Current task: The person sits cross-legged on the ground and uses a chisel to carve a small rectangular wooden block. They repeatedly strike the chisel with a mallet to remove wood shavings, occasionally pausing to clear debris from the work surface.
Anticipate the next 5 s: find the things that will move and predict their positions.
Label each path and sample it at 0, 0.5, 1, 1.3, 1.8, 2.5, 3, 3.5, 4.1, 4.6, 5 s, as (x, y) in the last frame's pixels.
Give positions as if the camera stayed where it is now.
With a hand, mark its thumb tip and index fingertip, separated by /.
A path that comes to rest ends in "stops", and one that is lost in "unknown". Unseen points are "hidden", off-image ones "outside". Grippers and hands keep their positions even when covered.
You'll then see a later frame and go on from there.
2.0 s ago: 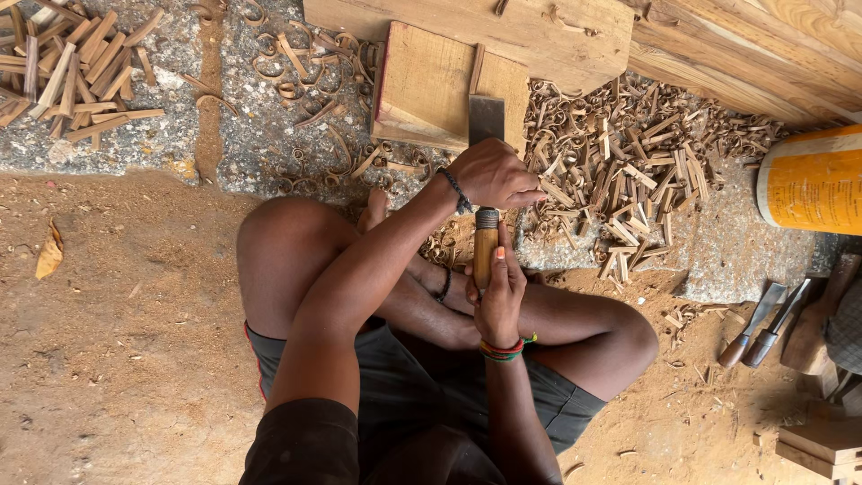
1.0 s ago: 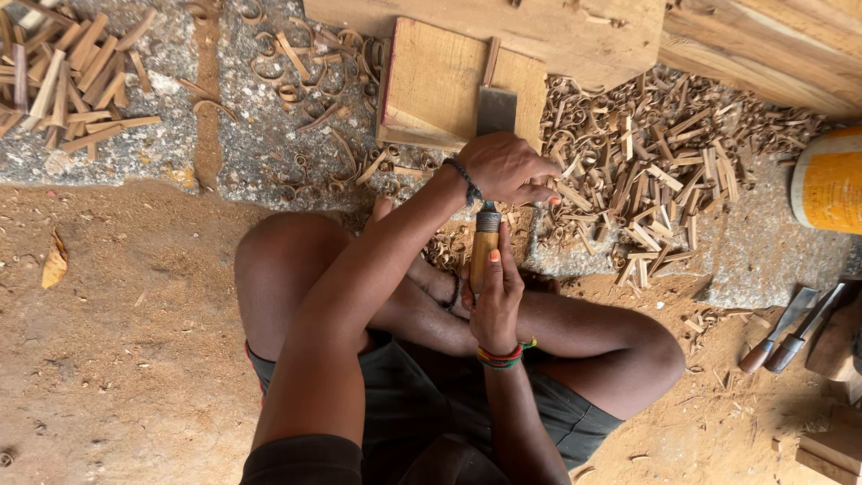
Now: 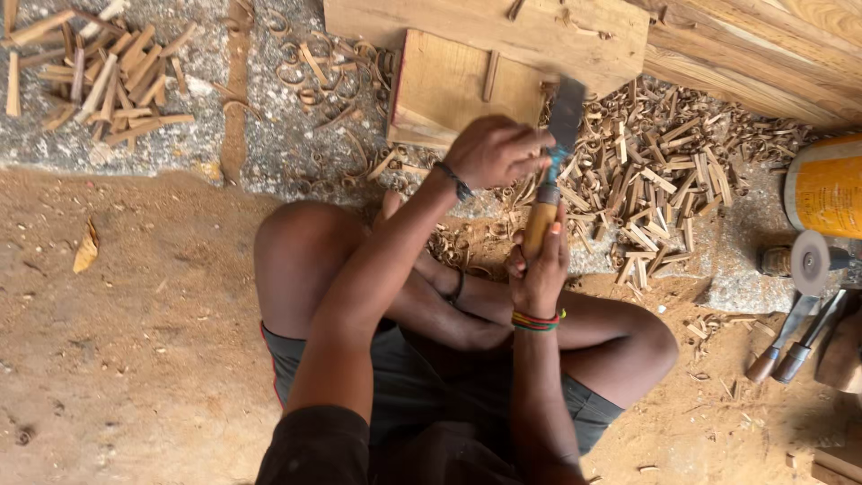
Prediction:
wide chisel with wooden handle: (551, 172) (556, 217) (522, 201) (516, 201) (516, 206) (511, 206) (515, 205) (498, 207) (498, 205) (494, 202) (489, 200)
thin brown wooden stick: (490, 75) (464, 75) (468, 73) (467, 79) (471, 79) (468, 77) (475, 80) stops
left hand: (548, 160)/(546, 146) (463, 108)/(452, 80) (467, 113)/(465, 71) (468, 111)/(462, 62) (471, 115)/(467, 86) (467, 113)/(474, 80) (473, 109)/(471, 64) (544, 217)/(513, 204) (541, 207)/(512, 199) (539, 193)/(512, 192) (530, 197)/(499, 191)
right hand: (561, 224)/(559, 198) (556, 269)/(563, 246) (528, 252)/(531, 226) (525, 251)/(529, 227) (523, 257)/(528, 232) (518, 258)/(521, 233) (521, 257)/(526, 233) (519, 259)/(517, 234) (518, 257)/(516, 233) (513, 251)/(511, 228) (501, 247)/(502, 223)

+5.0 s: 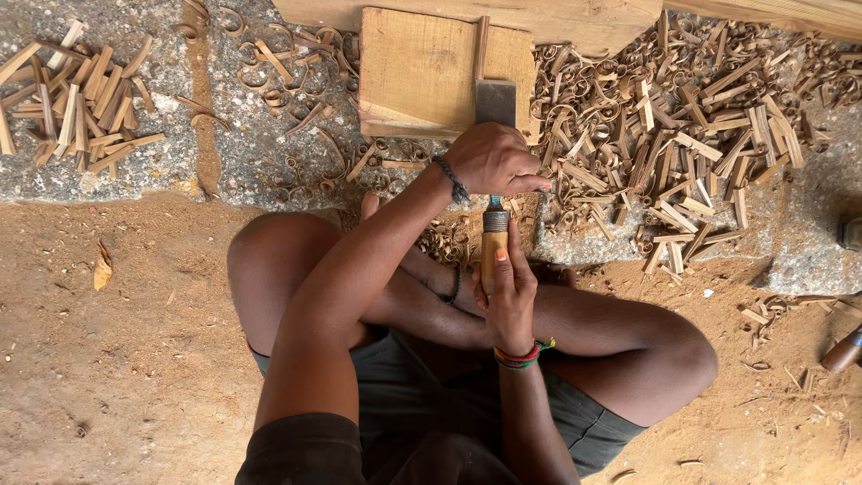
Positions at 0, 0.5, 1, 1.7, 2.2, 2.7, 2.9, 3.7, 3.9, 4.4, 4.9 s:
wide chisel with wooden handle: (496, 191) (496, 183) (493, 154) (485, 162) (505, 196) (505, 202) (503, 202) (501, 203) (502, 203) (502, 199) (495, 188)
left hand: (546, 187)/(512, 178) (548, 174)/(521, 166) (546, 153)/(505, 145) (530, 193)/(509, 178) (549, 224)/(520, 212) (561, 206)/(531, 198) (559, 203)/(534, 193) (558, 204)/(528, 198) (559, 200)/(533, 192) (560, 193)/(527, 187) (555, 184)/(524, 177)
right hand: (502, 250)/(508, 219) (503, 239)/(510, 209) (467, 227)/(499, 184) (469, 225)/(489, 188) (511, 264)/(523, 228) (514, 261)/(520, 228) (511, 262)/(519, 229) (514, 266)/(520, 231) (513, 263)/(520, 229) (509, 261)/(515, 226) (499, 251)/(510, 216)

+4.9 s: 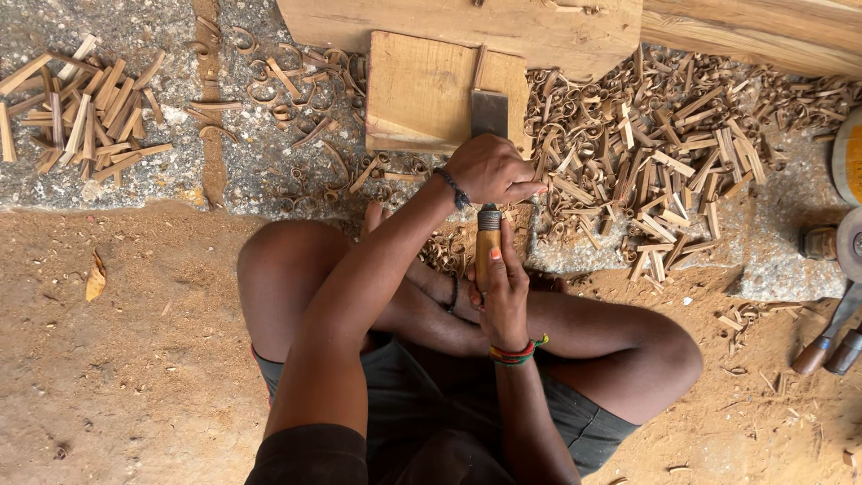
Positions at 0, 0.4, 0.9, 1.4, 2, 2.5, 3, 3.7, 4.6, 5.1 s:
wide chisel with wooden handle: (489, 194) (489, 177) (495, 164) (545, 226) (499, 212) (505, 211) (499, 208) (495, 201) (501, 156) (518, 168)
left hand: (543, 189)/(514, 185) (545, 176)/(509, 174) (544, 167)/(522, 159) (469, 127)/(464, 90) (473, 108)/(478, 64) (532, 156)/(536, 99) (550, 208)/(521, 200) (550, 188)/(518, 190) (553, 151)/(541, 150) (506, 165)/(502, 153)
right hand: (495, 250)/(504, 219) (495, 228)/(503, 198) (511, 213)/(509, 183) (541, 285)/(557, 252) (504, 268)/(515, 239) (512, 269)/(521, 239) (510, 265)/(515, 235) (499, 257)/(507, 228) (498, 210)/(506, 184) (541, 224)/(513, 213)

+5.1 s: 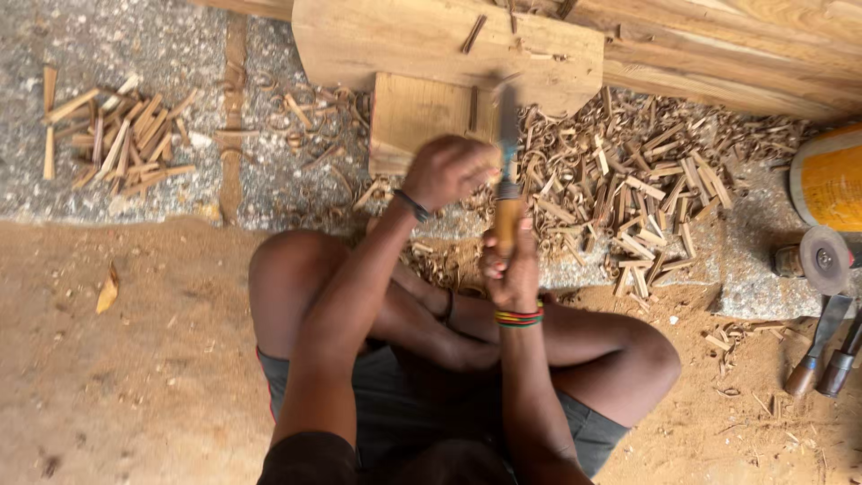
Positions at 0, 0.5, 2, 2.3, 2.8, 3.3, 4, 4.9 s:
wide chisel with wooden handle: (508, 170) (573, 212) (510, 209) (488, 208) (487, 198) (483, 178) (499, 161) (519, 213)
thin brown wooden stick: (473, 108) (458, 94) (471, 78) (471, 78) (471, 78) (471, 78) (471, 78) (469, 91)
left hand: (497, 168)/(493, 156) (462, 134)/(455, 100) (552, 219)/(534, 206) (535, 204)/(505, 205) (532, 189)/(512, 188) (527, 172)/(496, 171) (516, 158)/(507, 146) (478, 139)/(475, 94)
right hand: (532, 218)/(505, 211) (568, 268)/(580, 241) (523, 257)/(524, 230) (507, 255)/(506, 231) (503, 244)/(504, 221) (492, 220)/(497, 198) (517, 203)/(499, 193) (518, 269)/(533, 239)

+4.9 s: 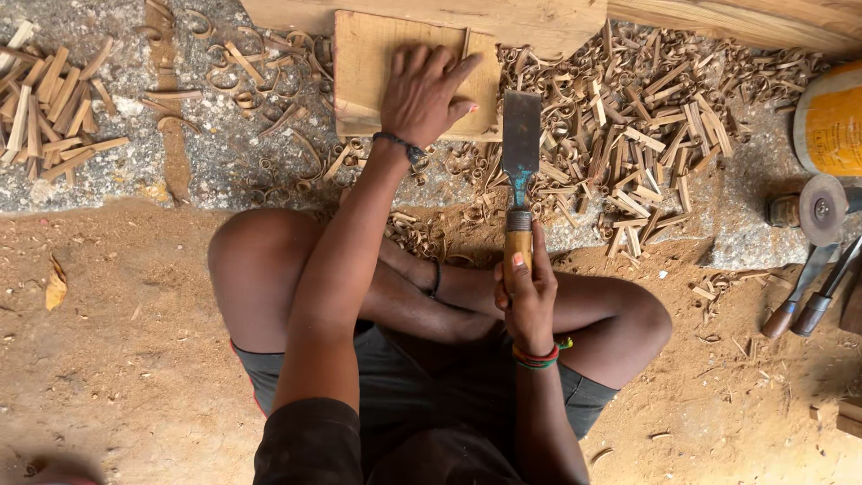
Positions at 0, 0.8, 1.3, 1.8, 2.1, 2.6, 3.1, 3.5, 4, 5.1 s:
wide chisel with wooden handle: (520, 194) (491, 188) (486, 165) (489, 141) (502, 131) (555, 212) (517, 224) (471, 200) (456, 172) (470, 174)
thin brown wooden stick: (465, 51) (471, 49) (471, 49) (471, 49) (471, 49) (463, 53) (331, 89) (82, 150) hidden hidden
bunch of trimmed wooden sticks: (46, 108) (46, 108) (46, 108) (46, 108) (46, 108) (46, 108) (46, 108) (46, 108) (34, 95) (24, 97)
left hand: (474, 106)/(471, 53) (545, 167)/(526, 162) (533, 136)/(520, 136) (541, 118)/(515, 115) (525, 119)/(519, 104) (468, 77)/(450, 70) (310, 106)/(306, 96) (84, 127)/(83, 121) (178, 146)/(144, 120) (152, 51)/(96, 7)
right hand: (518, 257)/(534, 222) (501, 244)/(509, 213) (489, 221)/(503, 190) (485, 195)/(501, 165) (524, 189)/(522, 159) (542, 269)/(560, 237) (498, 282)/(526, 244) (461, 254)/(488, 218) (454, 232)/(454, 232) (440, 226)/(443, 235)

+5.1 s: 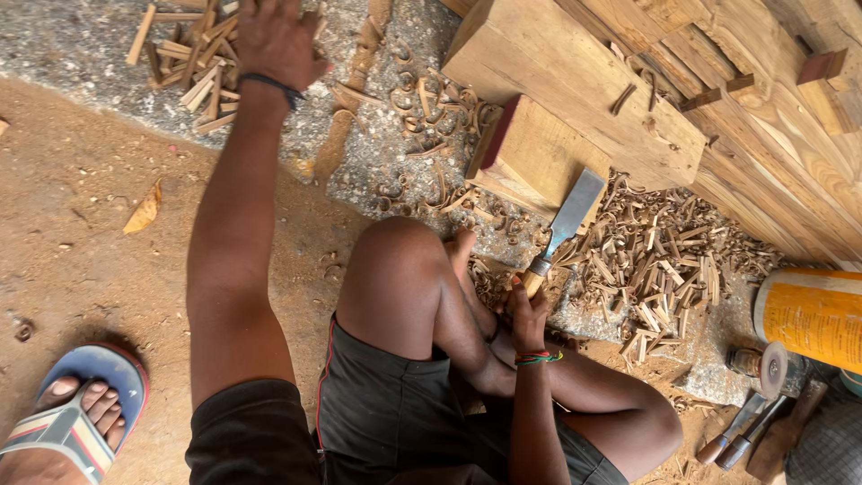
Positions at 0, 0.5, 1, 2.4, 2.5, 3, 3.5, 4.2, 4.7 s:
wide chisel with wooden handle: (554, 244) (546, 247) (540, 253) (531, 245) (529, 240) (505, 242) (488, 228) (510, 228) (544, 247)
bunch of trimmed wooden sticks: (209, 57) (174, 51) (171, 78) stops
short rough wooden stick: hidden hidden hidden hidden hidden hidden (680, 283) (718, 272) (563, 183)
left hand: (330, 65)/(309, 18) (272, 82)/(266, 56) (351, 96)/(321, 35) (393, 117)/(379, 66) (388, 135)/(378, 84) (510, 221)/(519, 190) (659, 285)/(670, 285) (706, 282)/(694, 269) (565, 182)/(543, 182)
right hand: (516, 278)/(511, 287) (510, 286)/(503, 291) (503, 290)/(495, 296) (496, 284)/(492, 293) (496, 281)/(492, 282) (490, 296)/(482, 281) (459, 289)/(455, 277) (486, 286)/(482, 277) (513, 291)/(504, 291)

